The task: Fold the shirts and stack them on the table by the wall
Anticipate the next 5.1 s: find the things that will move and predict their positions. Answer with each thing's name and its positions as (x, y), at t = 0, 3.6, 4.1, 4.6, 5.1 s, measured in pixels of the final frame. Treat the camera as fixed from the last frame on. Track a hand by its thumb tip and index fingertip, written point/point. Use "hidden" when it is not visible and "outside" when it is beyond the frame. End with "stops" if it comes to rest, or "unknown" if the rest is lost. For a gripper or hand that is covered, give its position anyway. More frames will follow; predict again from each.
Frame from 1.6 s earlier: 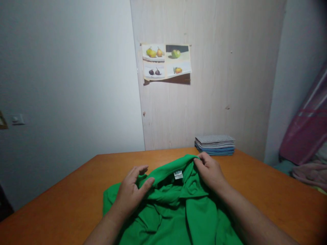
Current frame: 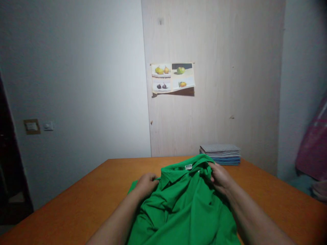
green polo shirt: (183, 208) (156, 171) (153, 196) (151, 196) (155, 206)
left hand: (158, 181)/(158, 181) (92, 166)/(92, 164) (101, 212)/(94, 227) (90, 218)/(93, 219) (76, 230)/(74, 225)
right hand: (203, 163)/(207, 168) (211, 159)/(208, 154) (223, 209)/(214, 196) (204, 203)/(207, 207) (226, 207)/(228, 208)

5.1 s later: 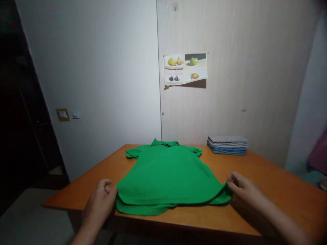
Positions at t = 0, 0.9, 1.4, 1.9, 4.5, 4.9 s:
green polo shirt: (169, 177) (168, 181) (168, 188) (167, 124) (177, 179) (175, 178)
right hand: (227, 183)/(228, 184) (234, 182)/(233, 183) (270, 177)/(267, 181) (219, 97)/(223, 94) (253, 211)/(243, 204) (218, 202)/(213, 202)

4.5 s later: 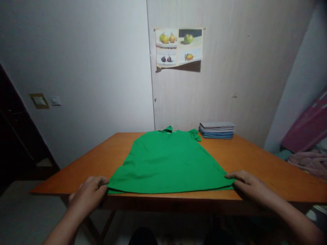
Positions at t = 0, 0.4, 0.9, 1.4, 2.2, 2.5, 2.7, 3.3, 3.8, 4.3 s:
left hand: (105, 186)/(107, 184) (146, 179)/(148, 179) (157, 192)/(162, 186) stops
right hand: (234, 182)/(226, 178) (205, 177)/(201, 178) (170, 188)/(169, 190) (172, 182)/(173, 187) (166, 187)/(166, 190) (169, 180)/(170, 185) (169, 179)/(170, 185) (165, 184)/(166, 188) (172, 172)/(174, 179) (162, 187)/(163, 190)

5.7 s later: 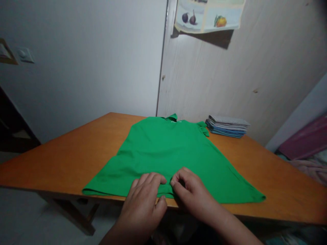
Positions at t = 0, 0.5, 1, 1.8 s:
right hand: (174, 181)/(175, 188) (172, 183)/(173, 190) (173, 181)/(174, 189) (171, 189)/(171, 192)

